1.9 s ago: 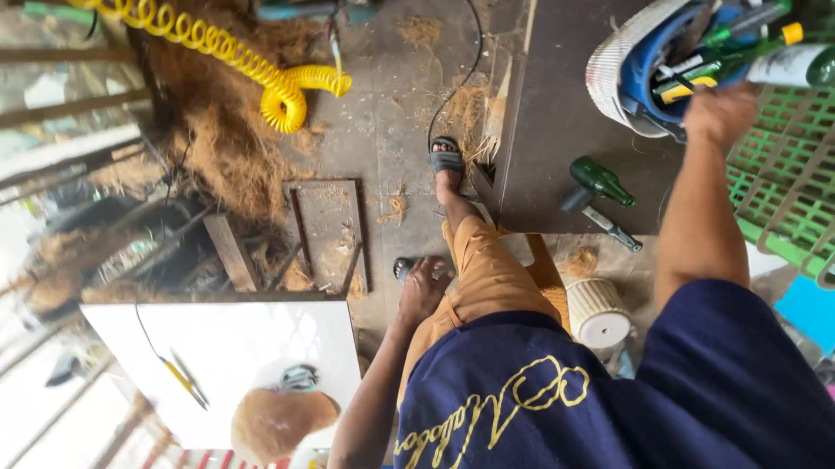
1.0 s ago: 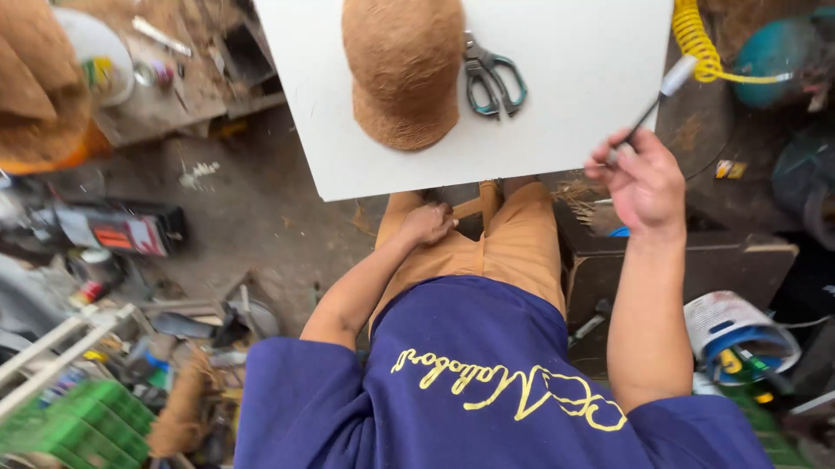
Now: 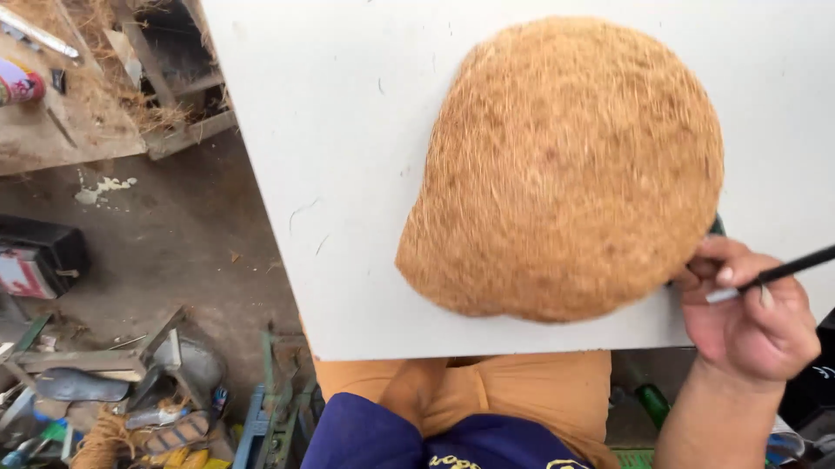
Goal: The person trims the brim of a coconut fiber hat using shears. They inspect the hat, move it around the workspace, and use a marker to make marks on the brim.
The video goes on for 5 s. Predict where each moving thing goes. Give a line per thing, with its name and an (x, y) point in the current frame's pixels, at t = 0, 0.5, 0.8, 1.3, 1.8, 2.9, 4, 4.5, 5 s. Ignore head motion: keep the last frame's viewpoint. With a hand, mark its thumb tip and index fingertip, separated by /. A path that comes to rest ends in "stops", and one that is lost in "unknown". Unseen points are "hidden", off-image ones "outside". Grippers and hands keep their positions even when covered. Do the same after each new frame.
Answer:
black marker with white end: (780, 272) (779, 258) outside outside (717, 401) (644, 402) (570, 436) (537, 404) (617, 406)
white marker cap: (825, 191) outside outside outside (726, 374) (492, 436) (427, 353) (435, 361) (432, 350)
teal-handled shears: (715, 229) (672, 195) (688, 198) (628, 221) (628, 221) (628, 221) hidden hidden hidden
coconut fiber hat: (564, 169) (564, 169) (564, 169) (564, 169) (490, 239) (469, 388) (457, 394) (450, 399) hidden
left hand: (500, 299)/(486, 290) (491, 279)/(482, 257) (484, 290)/(480, 254) (471, 446)/(488, 400) (469, 305)/(486, 310) (494, 443)/(487, 426) (428, 344)/(430, 335) (445, 350)/(462, 351) (441, 338)/(444, 343)
right hand: (753, 294)/(726, 275) (737, 303)/(712, 287) (772, 289)/(752, 271) (757, 270)/(768, 246) (681, 434)/(705, 399) (614, 397)/(614, 385) (529, 421)/(541, 417) (493, 387)/(503, 379) (525, 346)/(566, 383)

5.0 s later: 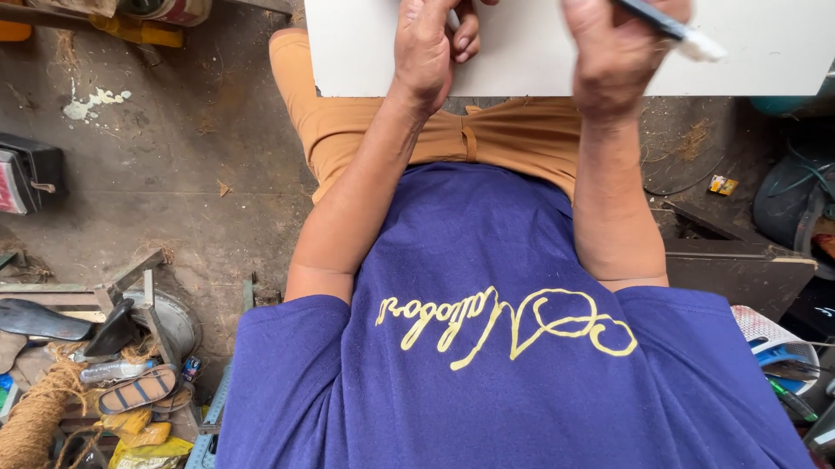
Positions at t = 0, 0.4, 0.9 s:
black marker with white end: (663, 23) (573, 30) (575, 26)
left hand: outside outside/(470, 9) outside/(460, 14)
right hand: outside outside/(543, 6) outside/(546, 2)

